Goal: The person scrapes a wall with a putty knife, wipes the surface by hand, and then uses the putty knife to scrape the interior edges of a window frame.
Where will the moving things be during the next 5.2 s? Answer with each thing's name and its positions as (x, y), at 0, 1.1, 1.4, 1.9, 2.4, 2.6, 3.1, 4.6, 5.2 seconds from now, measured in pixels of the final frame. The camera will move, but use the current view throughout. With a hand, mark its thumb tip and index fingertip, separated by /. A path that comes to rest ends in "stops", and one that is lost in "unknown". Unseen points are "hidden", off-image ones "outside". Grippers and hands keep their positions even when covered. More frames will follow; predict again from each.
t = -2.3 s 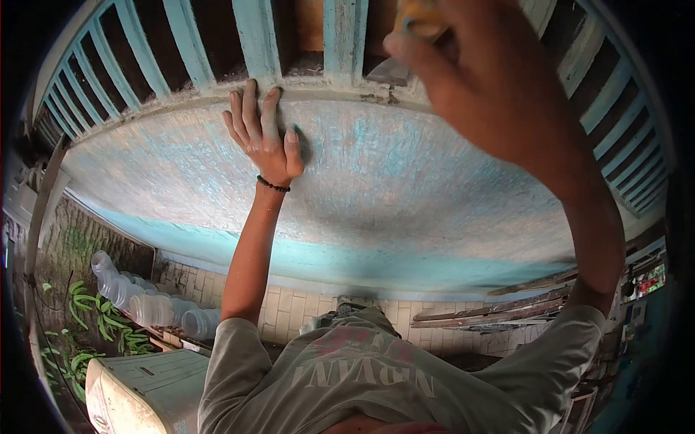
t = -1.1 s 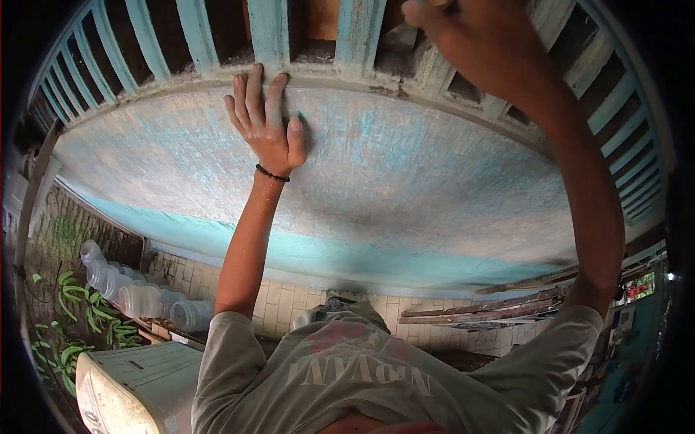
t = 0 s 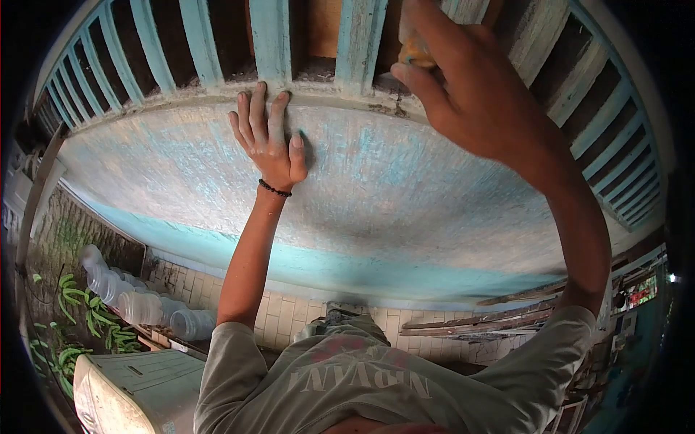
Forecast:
putty knife with yellow handle: (413, 52) (410, 53) (422, 38) (428, 64) (425, 70) (465, 79) (364, 78) hidden (511, 210)
right hand: (410, 74)/(422, 53) (404, 67)/(413, 44) (416, 53)/(428, 35) (415, 77)/(424, 44) (424, 89)/(428, 54) (458, 92)/(473, 53) (370, 97)/(361, 64) (476, 78)/(490, 45) (538, 230)/(563, 218)

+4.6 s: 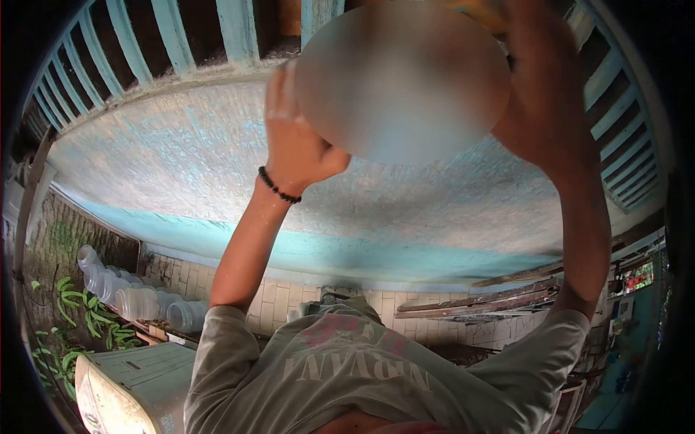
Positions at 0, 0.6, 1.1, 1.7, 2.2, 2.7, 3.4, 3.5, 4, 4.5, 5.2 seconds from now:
putty knife with yellow handle: hidden (493, 177) (469, 188) (468, 188) (472, 192) (464, 189) (463, 183) (466, 184) (468, 187) (460, 180) (472, 184)
left hand: (360, 108)/(345, 64) (385, 105)/(367, 46) (396, 109)/(386, 56) (386, 99)/(356, 63) (377, 110)/(357, 65) (377, 102)/(370, 60) (366, 145)/(356, 89) (307, 125)/(282, 80) (305, 118)/(283, 96) (313, 118)/(290, 83) (399, 129)/(381, 80)
right hand: (429, 27)/outside (524, 198)/(552, 187) (503, 203)/(517, 196) (505, 198)/(516, 186) (501, 202)/(515, 188) (494, 197)/(507, 185) (496, 191)/(507, 179) (498, 192)/(509, 181) (499, 194)/(511, 185) (494, 186)/(504, 176) (504, 194)/(515, 185)

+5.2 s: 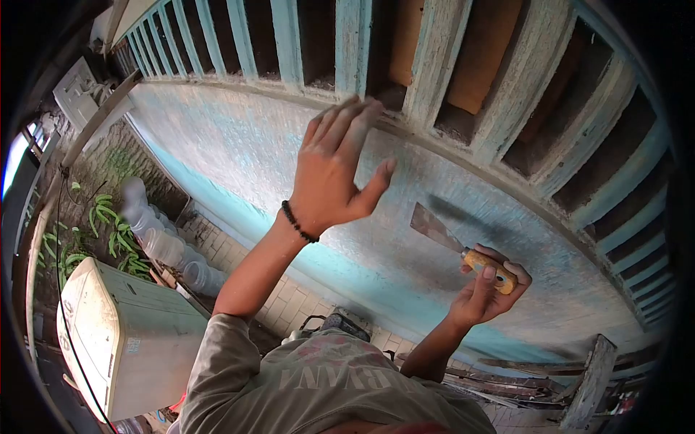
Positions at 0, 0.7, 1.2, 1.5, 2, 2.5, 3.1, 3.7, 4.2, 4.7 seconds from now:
putty knife with yellow handle: (460, 248) (467, 259) (463, 257) (459, 258) (477, 276) (490, 283) (527, 292) (503, 260) (501, 247) (468, 38)
left hand: (389, 174)/(383, 126) (400, 171)/(396, 119) (404, 205)/(413, 152) (414, 190)/(405, 145) (418, 206)/(414, 155) (398, 154)/(376, 118) (417, 241)/(427, 209) (421, 245)/(405, 236) (376, 148)/(373, 127) (368, 124)/(363, 83)
right hand: (490, 268)/(509, 264) (497, 282)/(514, 276) (492, 279)/(510, 274) (489, 281)/(508, 276) (504, 301)/(520, 298) (513, 309)/(527, 307) (544, 328)/(555, 324) (503, 289)/(509, 297) (494, 270)/(502, 258) (449, 73)/(483, 27)

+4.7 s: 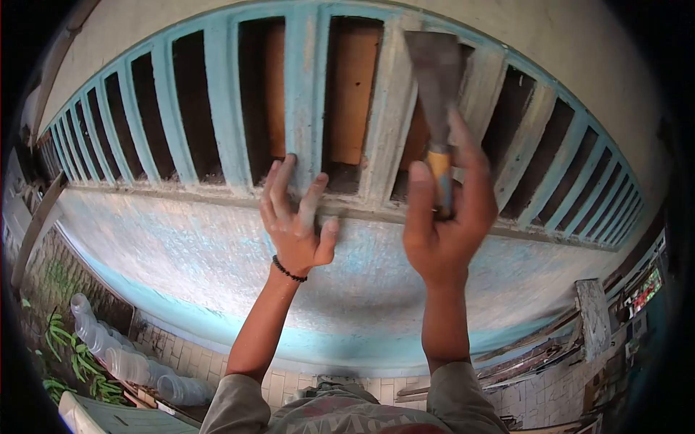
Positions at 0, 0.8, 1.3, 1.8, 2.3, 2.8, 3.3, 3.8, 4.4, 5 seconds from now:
putty knife with yellow handle: (439, 130) (422, 78) (438, 57) (443, 66) (426, 66) (417, 29) (419, 22) (397, 90) (325, 226) (331, 205)
left hand: (337, 218)/(318, 175) (333, 222)/(316, 182) (327, 225)/(313, 183) (329, 224)/(314, 183) (319, 193)/(302, 155) (317, 195)/(301, 156) (313, 196)/(300, 156) (311, 196)/(295, 158) (307, 207)/(290, 165) (299, 210)/(282, 168)
right hand: (424, 166)/(451, 118) (433, 103)/(419, 63) (457, 73)/(433, 40) (464, 84)/(443, 49) (444, 85)/(429, 50) (442, 45)/(414, 24) (445, 31)/(413, 10) (411, 117)/(396, 74) (314, 237)/(321, 230) (317, 213)/(320, 198)

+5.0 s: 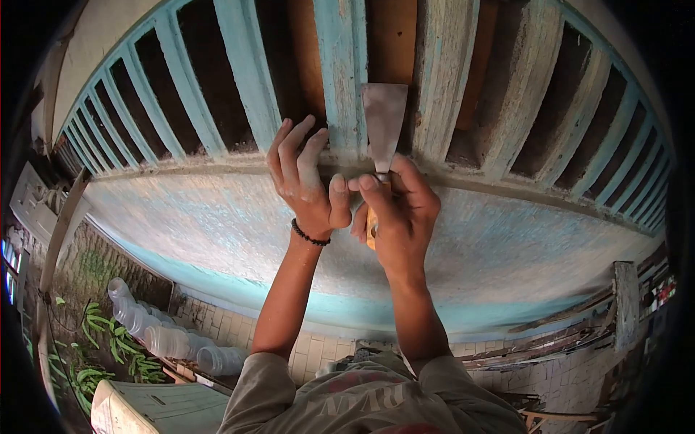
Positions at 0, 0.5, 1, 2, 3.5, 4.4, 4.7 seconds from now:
putty knife with yellow handle: (381, 168) (381, 164) (379, 137) (377, 99) (380, 181) (379, 201) (377, 196)
left hand: (345, 175)/(322, 128) (346, 182)/(323, 129) (345, 182)/(323, 131) (343, 184)/(322, 132) (342, 183)/(322, 139) (340, 188)/(320, 143) (339, 189)/(319, 146)
right hand: (366, 177)/(368, 161) (368, 174)/(366, 154) (363, 145)/(360, 136) (365, 100)/(353, 77) (366, 189)/(364, 191) (366, 208)/(364, 207) (361, 206)/(360, 187)

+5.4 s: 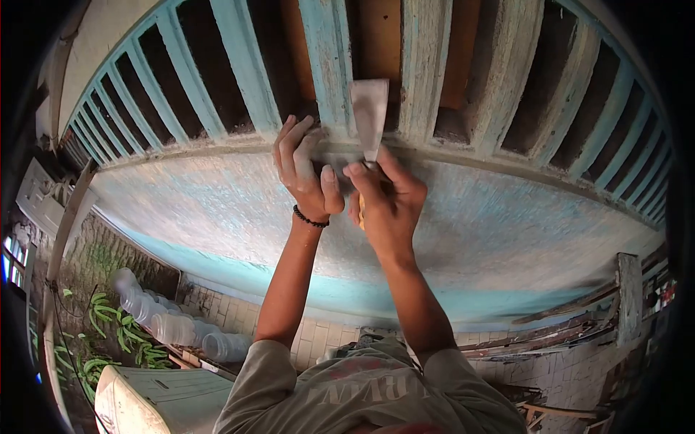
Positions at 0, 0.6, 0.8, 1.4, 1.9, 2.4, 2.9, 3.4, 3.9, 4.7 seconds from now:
putty knife with yellow handle: (369, 158) (375, 124) (370, 141) (375, 76) (440, 95) (337, 101) (344, 75) (354, 0) outside (332, 139)
left hand: (331, 165)/(318, 129) (330, 167)/(315, 131) (331, 167)/(316, 132) (331, 166)/(318, 135) (331, 166)/(320, 134) (332, 165)/(317, 134) (328, 167)/(317, 136) (328, 167)/(318, 136) (331, 164)/(317, 133) (315, 167)/(326, 152)
right hand: (354, 167)/(351, 160) (356, 141)/(364, 131) (360, 160)/(368, 142) (359, 91)/(369, 66) (409, 110)/(421, 67) (342, 132)/(322, 75) (341, 94)/(319, 52) (364, 22)/outside outside (323, 132)/(338, 83)

